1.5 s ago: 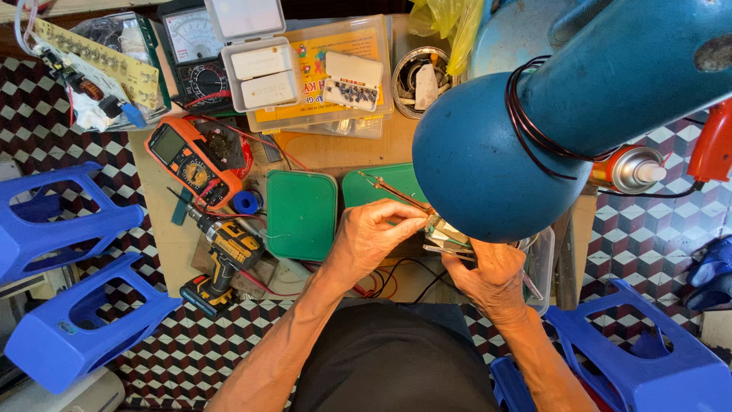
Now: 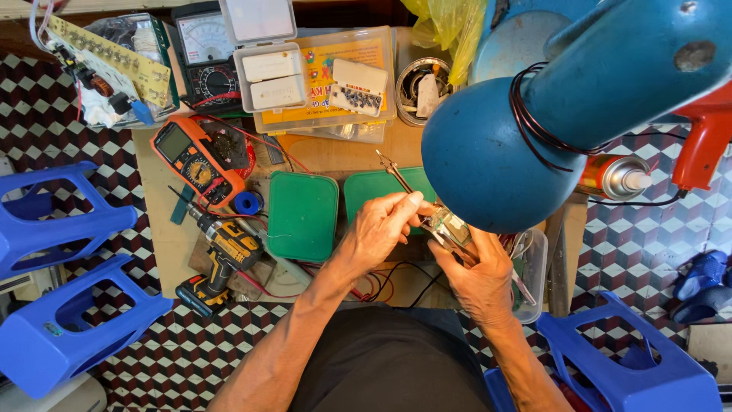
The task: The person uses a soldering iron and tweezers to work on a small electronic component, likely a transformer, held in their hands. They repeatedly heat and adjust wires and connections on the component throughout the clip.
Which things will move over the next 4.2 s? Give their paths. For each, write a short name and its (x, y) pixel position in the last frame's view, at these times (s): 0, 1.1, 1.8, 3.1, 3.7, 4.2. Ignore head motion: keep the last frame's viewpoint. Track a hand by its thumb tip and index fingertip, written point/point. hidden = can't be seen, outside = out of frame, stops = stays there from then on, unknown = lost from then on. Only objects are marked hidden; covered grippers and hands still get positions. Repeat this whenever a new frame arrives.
small transformer with copper soldering prongs: (450, 227) (437, 231) (433, 239) (432, 237) (441, 246) (439, 247)
long metal tweezers: (476, 262) (549, 275) (556, 241) (525, 267) (536, 245) (536, 246)
left hand: (417, 196)/(428, 209) (431, 233)/(436, 201) (438, 232)/(441, 202) (432, 227)/(438, 200) (443, 234)/(451, 207) (443, 236)/(452, 208)
right hand: (433, 245)/(459, 207) (514, 272)/(503, 256) (515, 230)/(522, 220) (463, 250)/(474, 231) (488, 234)/(500, 223) (488, 233)/(500, 224)

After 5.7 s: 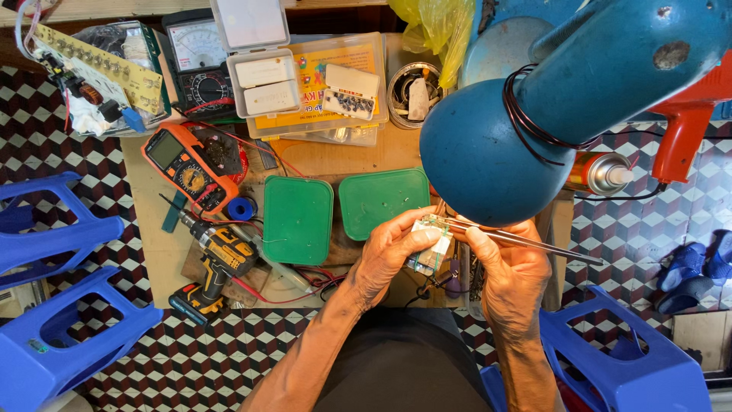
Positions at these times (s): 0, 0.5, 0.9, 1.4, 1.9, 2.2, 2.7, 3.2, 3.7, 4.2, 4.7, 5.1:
long metal tweezers: (522, 240) (522, 239) (521, 238) (518, 238) (515, 237) (544, 240) (514, 237) (538, 239) (486, 240) (482, 242) (481, 245) (468, 240)
left hand: (433, 231)/(442, 211) (433, 233)/(430, 197) (435, 236)/(435, 216) (435, 236)/(433, 216) (434, 239)/(430, 219) (439, 242)/(433, 219) (439, 243)/(435, 218) (438, 241)/(436, 220) (445, 248)/(435, 222) (445, 248)/(434, 222) (446, 252)/(435, 226) (446, 256)/(434, 227)
right hand: (476, 232)/(483, 221) (479, 229)/(489, 221) (480, 228)/(488, 220) (478, 224)/(487, 216) (476, 222)/(483, 211) (504, 222)/(512, 214) (485, 230)/(483, 213) (521, 230)/(508, 216) (465, 237)/(459, 227) (461, 240)/(455, 230) (456, 238)/(453, 226) (454, 244)/(457, 225)

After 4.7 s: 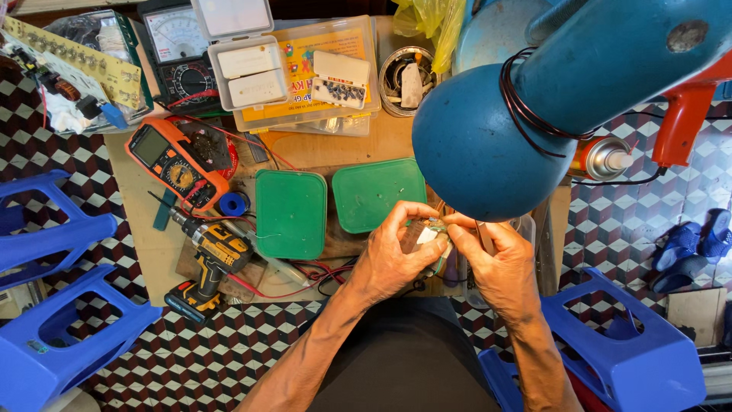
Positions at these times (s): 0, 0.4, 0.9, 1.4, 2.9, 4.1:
left hand: (444, 244)/(432, 216) (444, 247)/(431, 217) (440, 251)/(434, 222) (436, 247)/(428, 213) (442, 259)/(427, 210) (429, 250)/(422, 215)
right hand: (455, 229)/(451, 216) (452, 235)/(455, 214) (455, 232)/(454, 213) (454, 227)/(446, 229) (453, 241)/(448, 238) (442, 230)/(436, 221)

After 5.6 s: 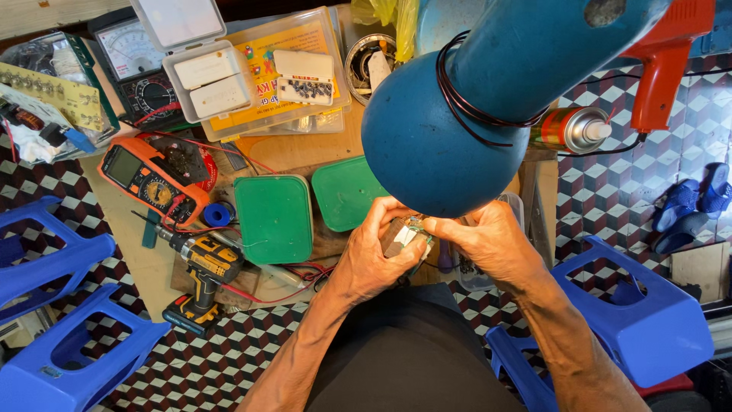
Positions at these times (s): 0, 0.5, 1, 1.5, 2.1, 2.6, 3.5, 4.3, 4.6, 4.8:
small transformer with copper soldering prongs: (407, 238) (407, 239) (411, 241) (412, 241) (411, 240) (408, 241) (385, 207) (385, 197) (392, 201) (385, 196)
long metal tweezers: hidden hidden hidden hidden hidden (465, 218) (506, 278) (512, 317) (483, 281) (479, 256)
left hand: (425, 245)/(409, 207) (423, 241)/(406, 203) (421, 238)/(411, 206) (421, 240)/(409, 204) (418, 237)/(411, 203) (423, 242)/(413, 199) (394, 225)/(392, 176) (400, 216)/(396, 156) (397, 216)/(393, 167) (388, 207)/(382, 180)
right hand: (432, 222)/(427, 220) (430, 222)/(424, 222) (427, 220)/(426, 223) (428, 221)/(425, 220) (431, 219)/(432, 236) (431, 224)/(428, 225) (508, 278)/(489, 259) (514, 314)/(493, 290) (470, 304)/(474, 295) (468, 269)/(460, 259)

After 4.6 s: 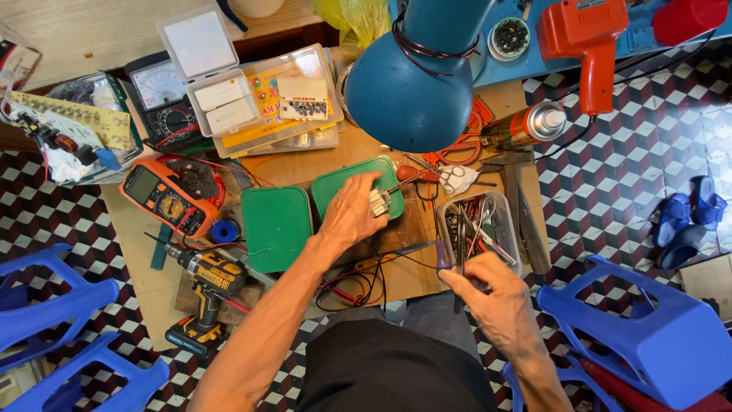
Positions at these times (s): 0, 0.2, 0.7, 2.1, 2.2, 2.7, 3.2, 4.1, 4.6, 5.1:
small transformer with copper soldering prongs: (379, 203) (373, 200) (371, 204) (371, 205) (371, 205) (370, 206) (368, 205) (366, 212) stops
long metal tweezers: (460, 259) (455, 237) (419, 209) (408, 209) (408, 209) (408, 211) (410, 213) hidden hidden hidden
left hand: (384, 216)/(377, 172) (376, 211)/(369, 185) (370, 219)/(374, 190) (368, 223)/(373, 193) (367, 222)/(373, 192) (368, 221)/(374, 193) (369, 220)/(371, 192) (378, 210)/(362, 193) stops
right hand: (450, 278)/(454, 274) (446, 248)/(440, 244) (424, 208)/(418, 218) (415, 210)/(409, 218) (415, 210)/(409, 217) (412, 210)/(407, 218) (414, 212)/(413, 218) (406, 221)/(405, 231) stops

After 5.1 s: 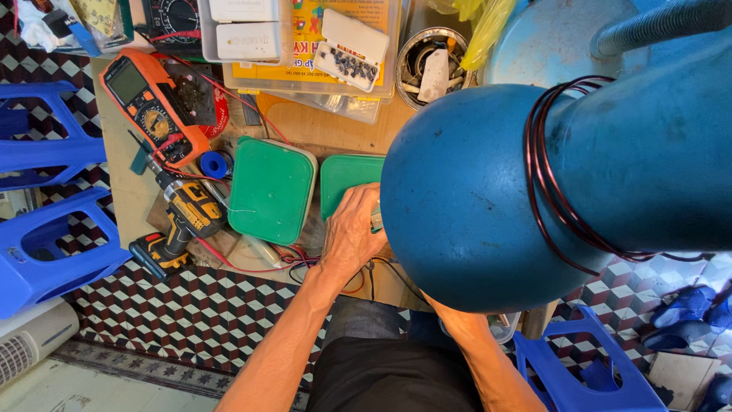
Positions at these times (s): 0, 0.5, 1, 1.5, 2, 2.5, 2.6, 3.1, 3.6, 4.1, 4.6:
small transformer with copper soldering prongs: (376, 216) (378, 213) (379, 207) (384, 204) stops
left hand: (401, 217)/(389, 189) (401, 218)/(390, 187) (398, 215)/(394, 175) stops
right hand: (428, 243)/(422, 250) (434, 238)/(428, 245) (450, 221)/(445, 227) (423, 205)/(419, 211) (412, 192)/(418, 195) (423, 189)/(426, 194) (430, 186)/(432, 190) (441, 176)/(439, 181) (462, 172)/(456, 177) (473, 172)/(463, 177) (426, 211)/(419, 218)

